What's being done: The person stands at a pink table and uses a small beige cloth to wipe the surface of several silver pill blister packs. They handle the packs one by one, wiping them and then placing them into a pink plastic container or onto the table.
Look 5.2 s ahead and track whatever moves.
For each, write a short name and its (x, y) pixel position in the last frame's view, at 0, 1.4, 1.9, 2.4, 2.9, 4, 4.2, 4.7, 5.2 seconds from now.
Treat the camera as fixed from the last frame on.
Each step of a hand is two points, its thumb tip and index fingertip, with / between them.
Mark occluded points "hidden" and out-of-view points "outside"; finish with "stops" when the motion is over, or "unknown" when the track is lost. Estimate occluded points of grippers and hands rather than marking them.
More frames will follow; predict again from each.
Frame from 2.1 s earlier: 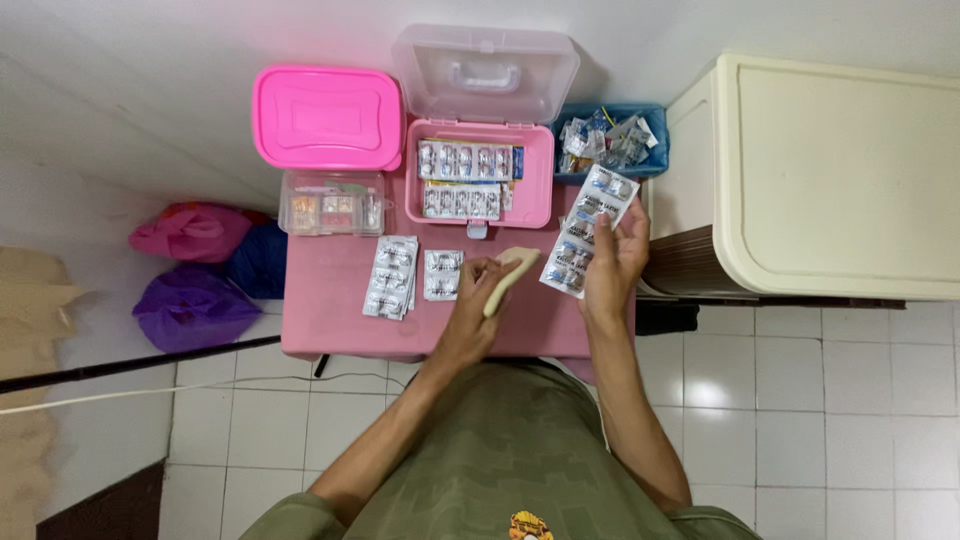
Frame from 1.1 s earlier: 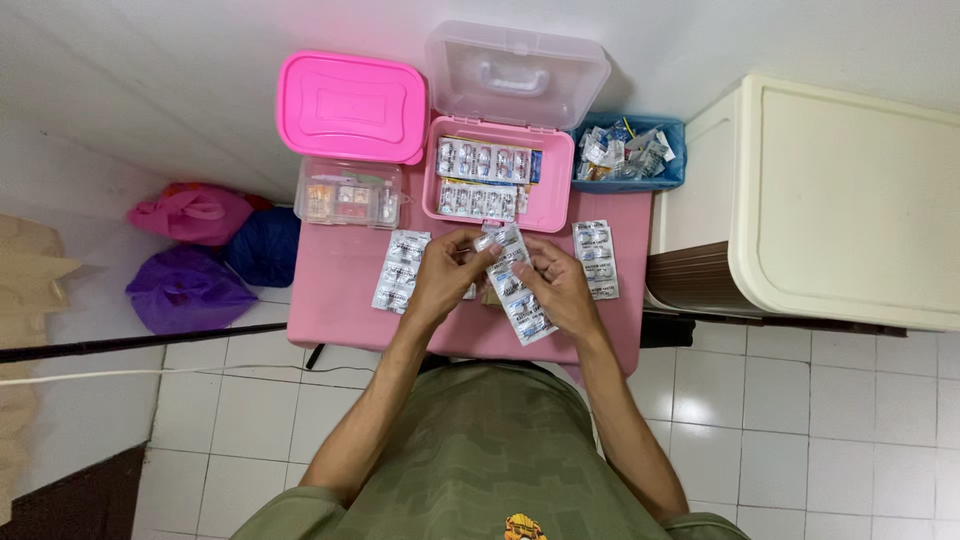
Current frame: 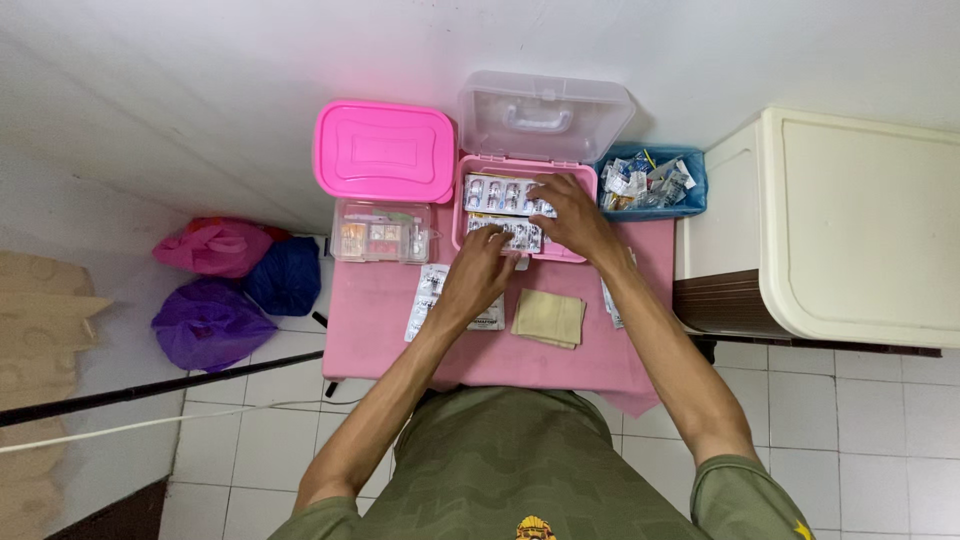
folded beige cloth: (549, 318) (549, 318) (549, 318) (549, 318) (559, 327) (579, 334) (587, 335) (614, 340) (582, 360)
silver pill blister pack: (614, 297) (614, 297) (614, 297) (614, 297) (620, 282) (616, 291) (617, 294) (587, 343) (587, 311)
left hand: (517, 254)/(509, 233) (422, 292)/(413, 280) (423, 310)/(414, 295) (441, 318)/(430, 298) (559, 334)/(559, 317) (549, 318)/(540, 293) (552, 324)/(544, 310) (591, 347)/(589, 323) (556, 372)/(579, 337)
right hand: (532, 222)/(530, 197) (473, 312)/(475, 293) (431, 323)/(446, 296) (472, 323)/(476, 303) (610, 306)/(626, 288) (615, 313)/(637, 292) (620, 310)/(630, 300) (597, 330)/(593, 297) (619, 297)/(594, 300)

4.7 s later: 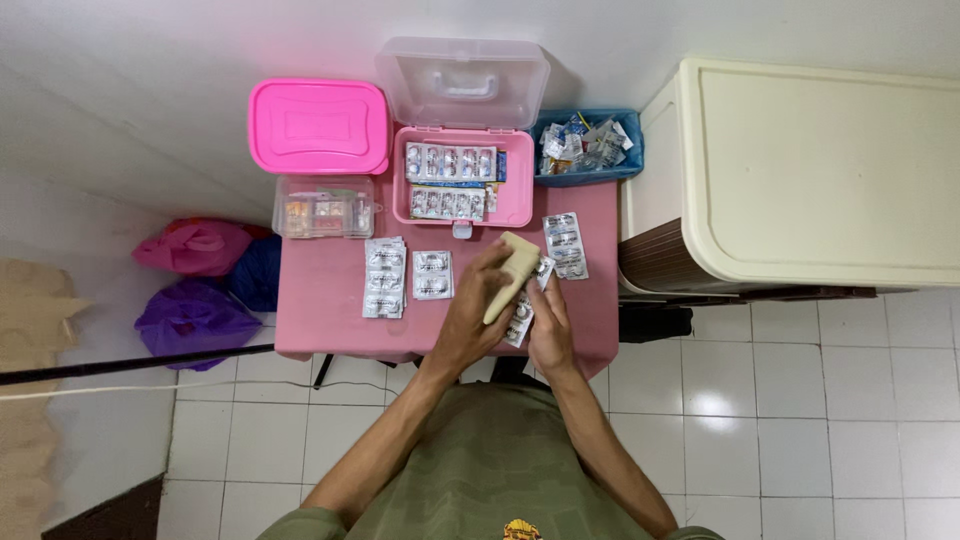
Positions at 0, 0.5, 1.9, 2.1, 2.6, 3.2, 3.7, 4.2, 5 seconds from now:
folded beige cloth: (511, 274) (498, 297) (480, 282) (481, 280) (471, 278) (492, 291) (498, 280) (500, 307) (486, 260)
silver pill blister pack: (528, 303) (524, 268) (522, 280) (518, 283) (503, 282) (515, 274) (515, 266) (530, 260) (516, 280)
left hand: (519, 299)/(511, 274) (488, 326)/(502, 287) (468, 261)/(475, 234) (471, 249)/(450, 235) (498, 304)/(466, 252) (488, 327)/(498, 280) (501, 296)/(484, 246) (482, 335)/(497, 286) (485, 270)/(471, 223)
right hand: (532, 287)/(530, 257) (546, 250)/(523, 255) (526, 253)/(509, 260) (521, 253)/(508, 269) (514, 257)/(500, 273) (531, 250)/(510, 255) (515, 258)/(496, 257) (551, 239)/(526, 246) (531, 260)/(511, 272)

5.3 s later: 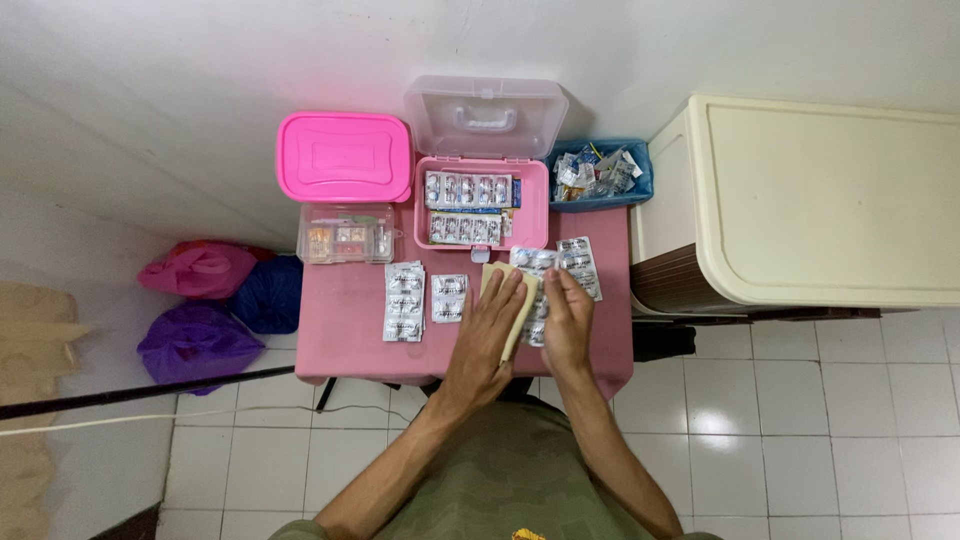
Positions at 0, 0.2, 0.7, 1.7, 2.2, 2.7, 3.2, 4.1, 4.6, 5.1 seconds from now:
folded beige cloth: (513, 303) (469, 290) (507, 315) (512, 305) (512, 306) (482, 286) (509, 284) (497, 316) (511, 297) (507, 305)
silver pill blister pack: (534, 294) (542, 287) (531, 285) (523, 264) (526, 265) (523, 282) (521, 300) (535, 281) (515, 273) (499, 261)
left hand: (513, 326)/(523, 285) (473, 299)/(466, 259) (494, 340)/(507, 286) (505, 339)/(519, 289) (508, 340)/(520, 290) (485, 296)/(481, 254) (496, 313)/(514, 258) (500, 328)/(508, 289) (521, 319)/(520, 284) (508, 294)/(494, 254)
right hand: (553, 270)/(533, 275) (564, 266)/(546, 272) (549, 262)/(533, 261) (535, 281)/(518, 272) (537, 279)/(523, 269) (530, 290)/(526, 266) (521, 305)/(528, 259) (546, 285)/(553, 256) (528, 290)/(538, 272) (539, 288)/(521, 282)

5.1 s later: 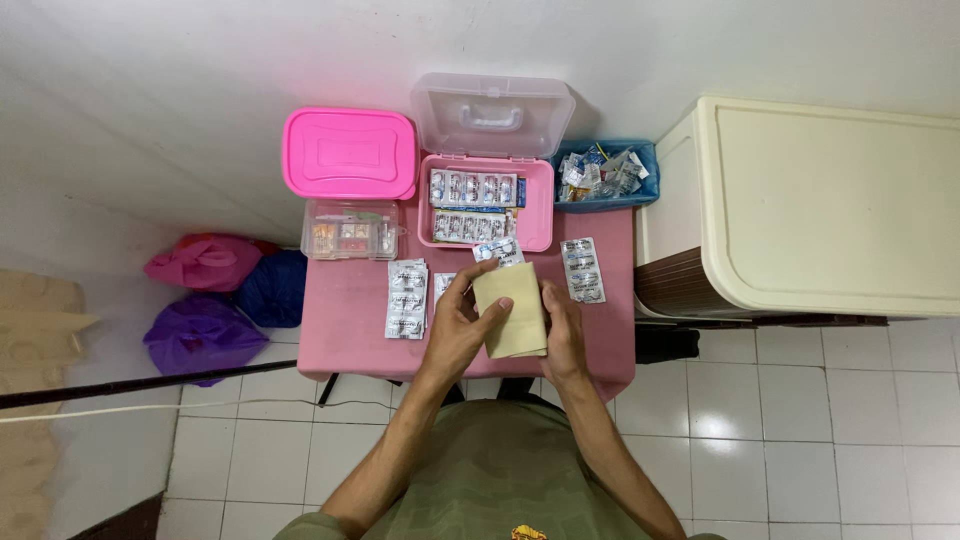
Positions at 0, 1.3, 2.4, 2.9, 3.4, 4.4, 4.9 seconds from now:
folded beige cloth: (510, 309) (519, 281) (518, 296) (517, 295) (514, 302) (520, 295) (522, 300)
silver pill blister pack: (502, 266) (498, 300) (499, 305) (497, 296) (493, 286) (489, 273) (484, 270)
left hand: (511, 298)/(498, 259) (496, 290)/(489, 257) (497, 294)/(495, 264) (496, 293)/(493, 261) (489, 286)/(487, 258) (500, 296)/(492, 261) (496, 296)/(487, 260)
right hand: (543, 292)/(525, 286) (527, 297)/(522, 266) (516, 320)/(512, 280) (522, 321)/(514, 281) (519, 328)/(511, 289) (526, 319)/(522, 279) (529, 334)/(519, 293)

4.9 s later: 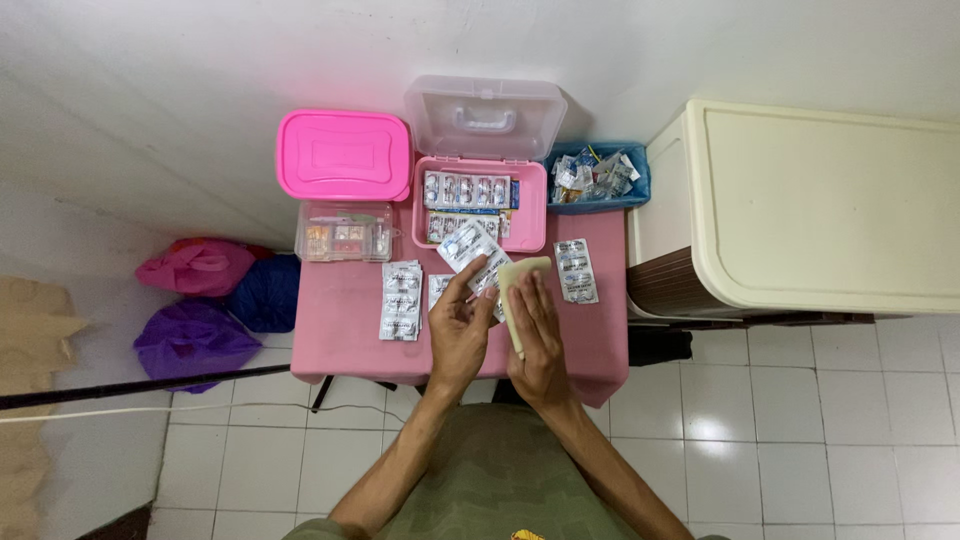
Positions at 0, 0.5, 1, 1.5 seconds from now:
folded beige cloth: (518, 297) (552, 286) (551, 282) (518, 283)
silver pill blister pack: (480, 267) (497, 277) (512, 284) (498, 286)
left hand: (492, 293)/(483, 258) (482, 297)/(484, 270) (494, 298)/(494, 293) (496, 294)/(490, 252)
right hand: (525, 330)/(515, 290) (561, 295)/(568, 258) (556, 293)/(562, 254) (517, 312)/(510, 273)

